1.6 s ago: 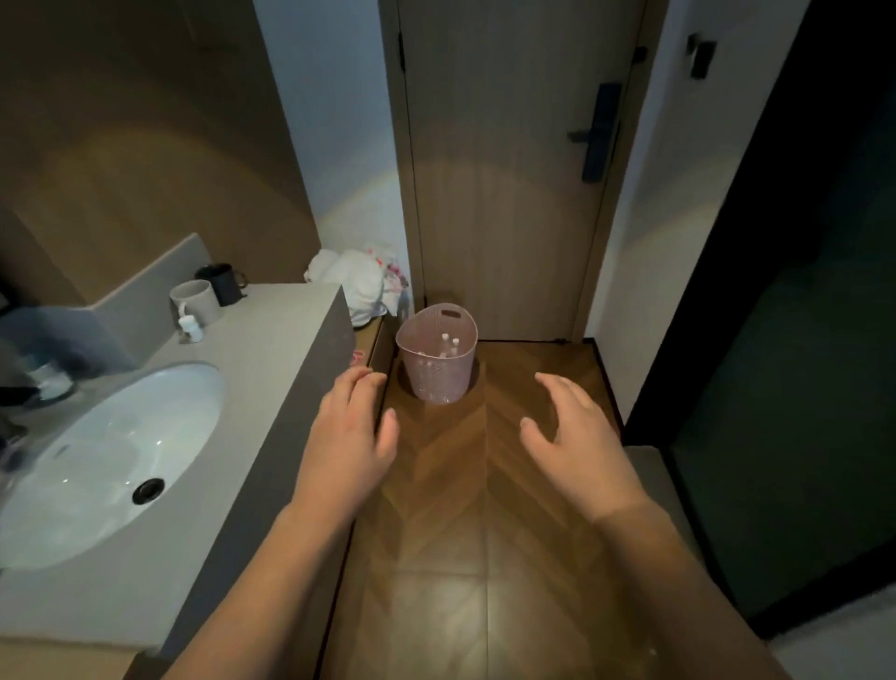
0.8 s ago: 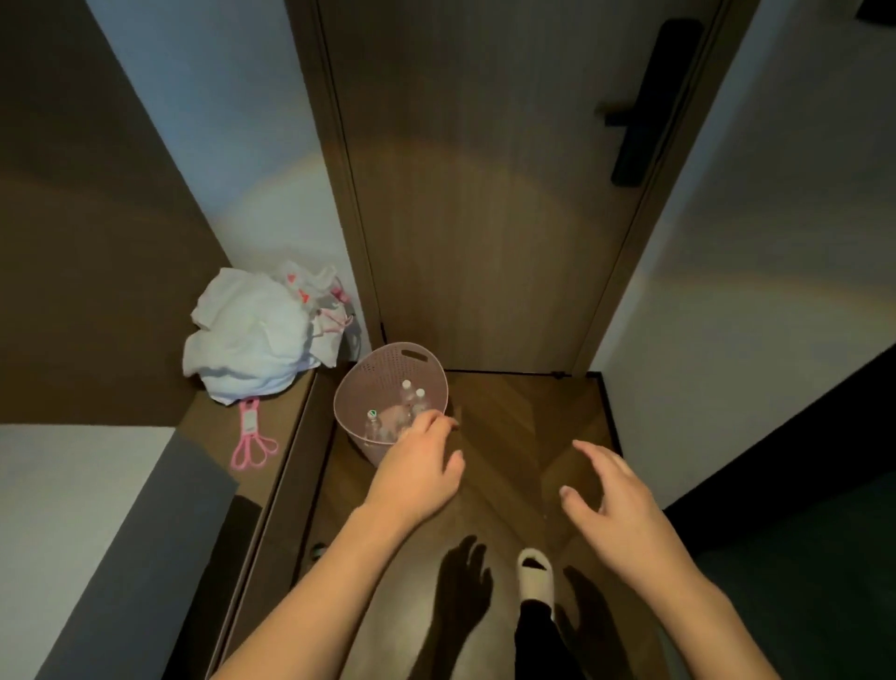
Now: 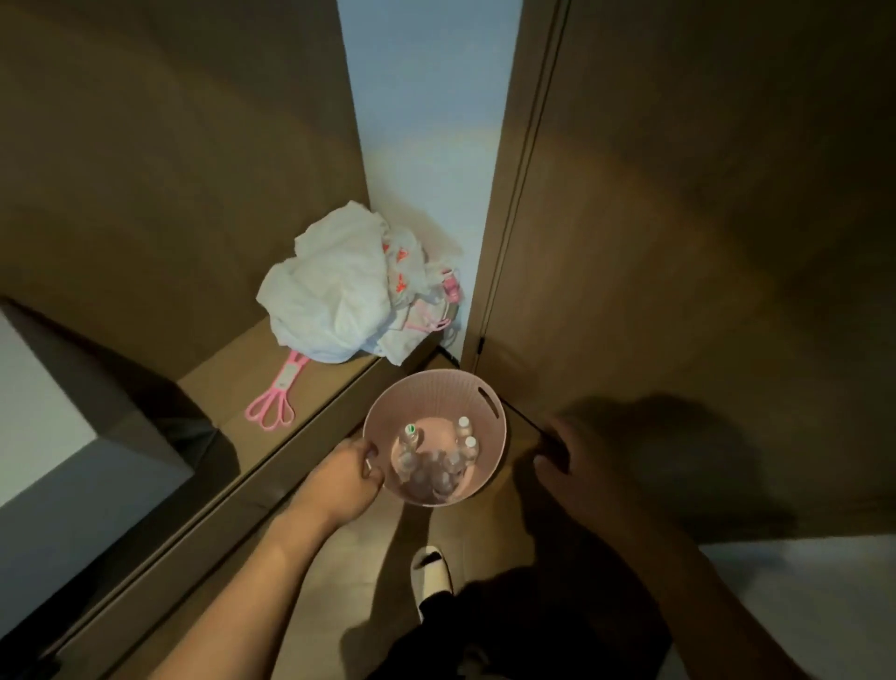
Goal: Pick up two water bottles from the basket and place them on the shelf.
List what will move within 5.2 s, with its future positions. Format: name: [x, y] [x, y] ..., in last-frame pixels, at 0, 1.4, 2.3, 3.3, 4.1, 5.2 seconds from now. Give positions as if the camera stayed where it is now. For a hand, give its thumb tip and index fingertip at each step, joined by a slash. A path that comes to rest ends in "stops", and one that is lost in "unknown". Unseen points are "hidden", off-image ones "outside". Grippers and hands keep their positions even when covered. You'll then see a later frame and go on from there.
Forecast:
blue-label water bottle: [441, 484] [441, 484] [449, 486] [391, 366] hidden hidden
blue-label water bottle: [454, 470] [454, 470] [460, 471] [525, 350] hidden hidden
left hand: [379, 473]/[378, 458] [435, 485]/[429, 477] [449, 470]/[439, 470] [346, 279]/[300, 341] unknown
right hand: [532, 454]/[536, 414] [459, 466]/[452, 453] [455, 464]/[454, 456] [474, 320]/[474, 296] unknown

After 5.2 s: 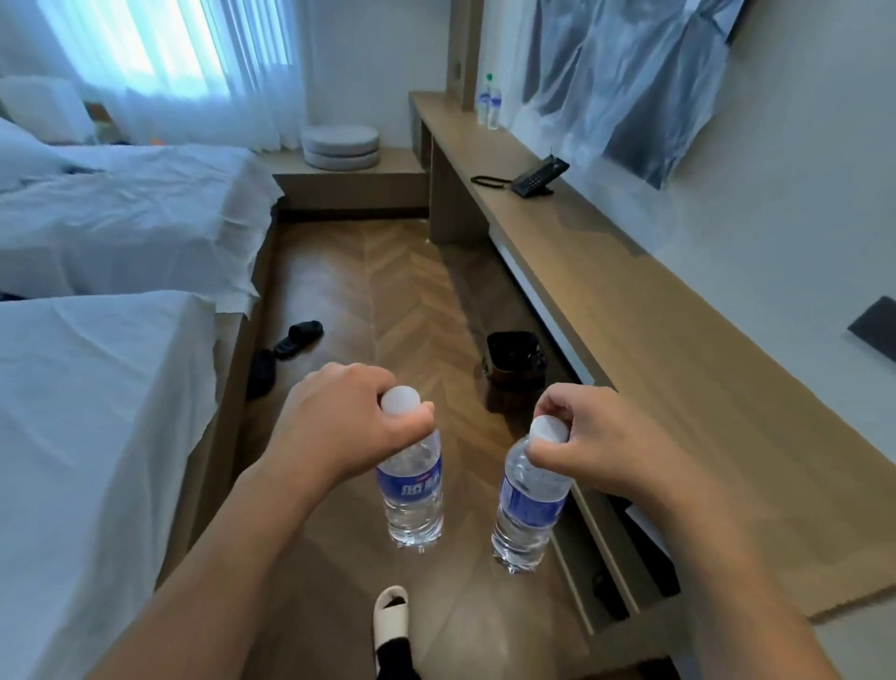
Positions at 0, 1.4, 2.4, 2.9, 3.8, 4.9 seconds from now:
blue-label water bottle: [410, 474] [346, 102] [379, 56] [393, 46] [430, 57] [440, 58]
blue-label water bottle: [532, 496] [383, 106] [403, 56] [417, 49] [446, 64] [446, 62]
left hand: [432, 401]/[379, 422] [354, 102]/[339, 102] [379, 55]/[372, 62] [397, 50]/[391, 52] [436, 60]/[429, 61] [460, 65]/[467, 62]
right hand: [526, 447]/[534, 431] [389, 110]/[396, 114] [410, 68]/[415, 67] [427, 62]/[431, 61] [452, 76]/[455, 77] [458, 71]/[468, 69]

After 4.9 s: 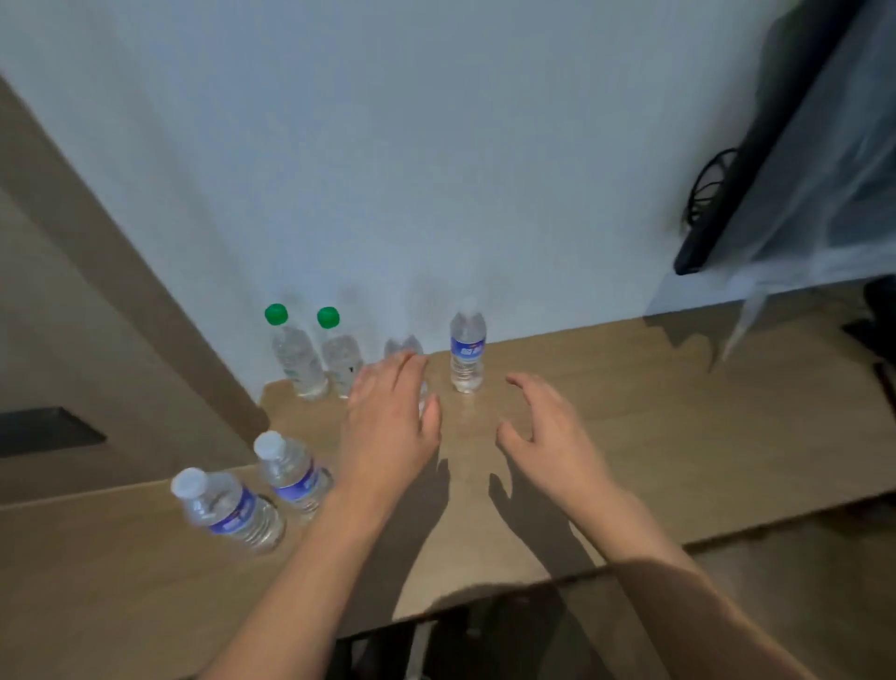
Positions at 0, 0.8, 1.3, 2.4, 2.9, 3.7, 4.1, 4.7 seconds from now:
left hand: [430, 400]/[421, 364] outside outside outside outside outside outside outside
right hand: [501, 421]/[506, 374] outside outside outside outside outside outside outside

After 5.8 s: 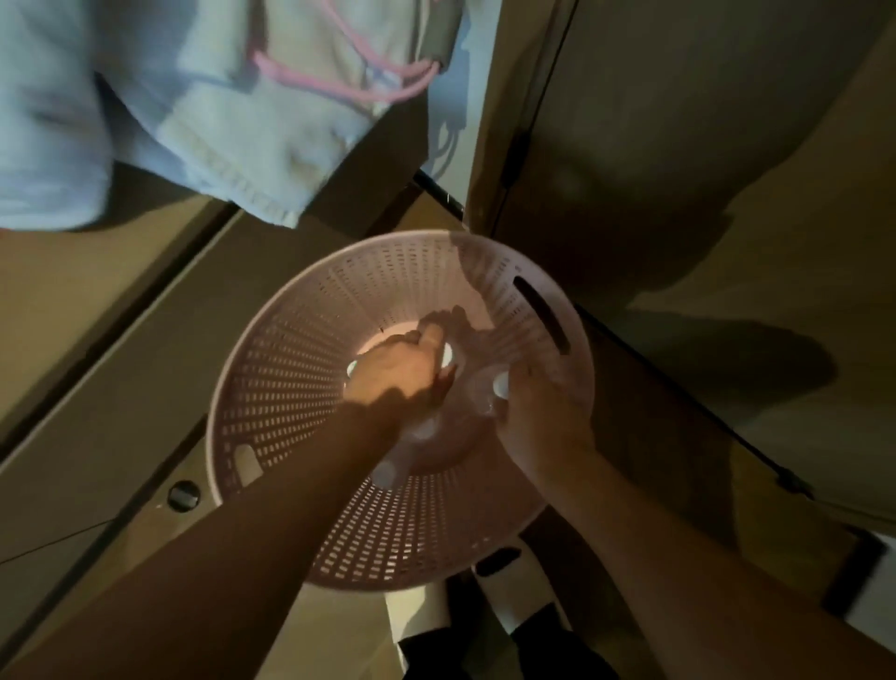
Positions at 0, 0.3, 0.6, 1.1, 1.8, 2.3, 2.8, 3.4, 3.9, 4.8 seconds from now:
red-label water bottle: [490, 391] [626, 303] hidden hidden hidden hidden hidden hidden hidden hidden
right hand: [491, 390]/[500, 373] [606, 415]/[626, 240] unknown

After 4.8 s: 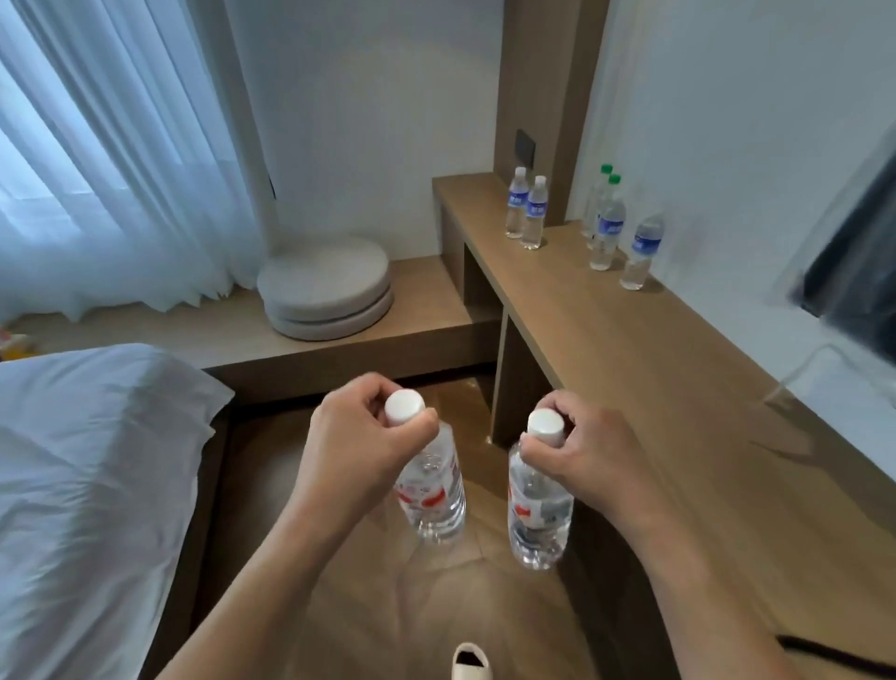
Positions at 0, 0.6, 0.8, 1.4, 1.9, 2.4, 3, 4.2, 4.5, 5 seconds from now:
red-label water bottle: [426, 472] [415, 227] [432, 173] [496, 176] [531, 195] [526, 194] [526, 194] hidden hidden hidden
red-label water bottle: [540, 494] [486, 273] [486, 227] [552, 221] [573, 228] [572, 228] hidden hidden hidden hidden
left hand: [440, 412]/[417, 406] [436, 216]/[424, 214] [450, 176]/[439, 173] [505, 183]/[498, 179] [538, 202]/[533, 199] [546, 188]/[542, 186] [565, 195]/[577, 194] outside unknown
right hand: [517, 442]/[529, 427] [481, 251]/[492, 247] [492, 216]/[504, 212] [553, 215]/[564, 214] [577, 222]/[586, 221] [574, 219]/[588, 220] [569, 213]/[603, 207] outside unknown

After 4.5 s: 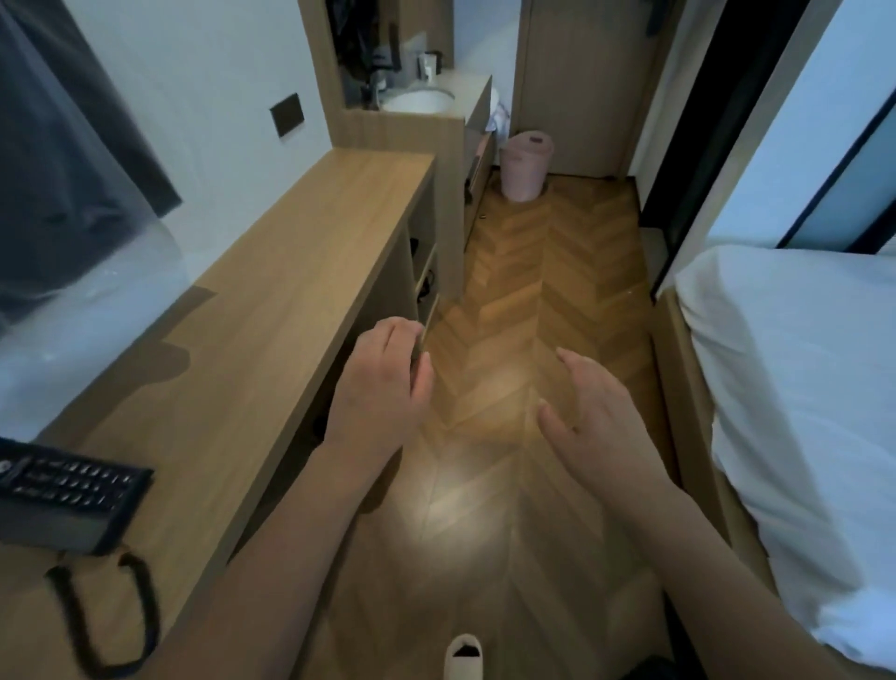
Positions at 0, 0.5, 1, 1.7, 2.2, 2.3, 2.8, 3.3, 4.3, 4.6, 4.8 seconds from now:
left hand: [423, 358]/[417, 332] [551, 195]/[548, 182] [586, 122]/[583, 111] [605, 67]/[604, 61] [590, 56]/[586, 54] [585, 55]/[582, 54] [584, 58]/[581, 60] [551, 60]/[546, 64] [531, 130]/[527, 132] [526, 155]/[524, 157] [527, 161]/[525, 165]
right hand: [537, 401]/[556, 346] [626, 224]/[644, 196] [631, 131]/[641, 110] [636, 73]/[643, 60] [619, 50]/[619, 42] [617, 48]/[617, 40] [605, 42]/[604, 37] [565, 45]/[558, 45] [536, 138]/[531, 142] [534, 157]/[531, 156] [531, 157]/[527, 157]

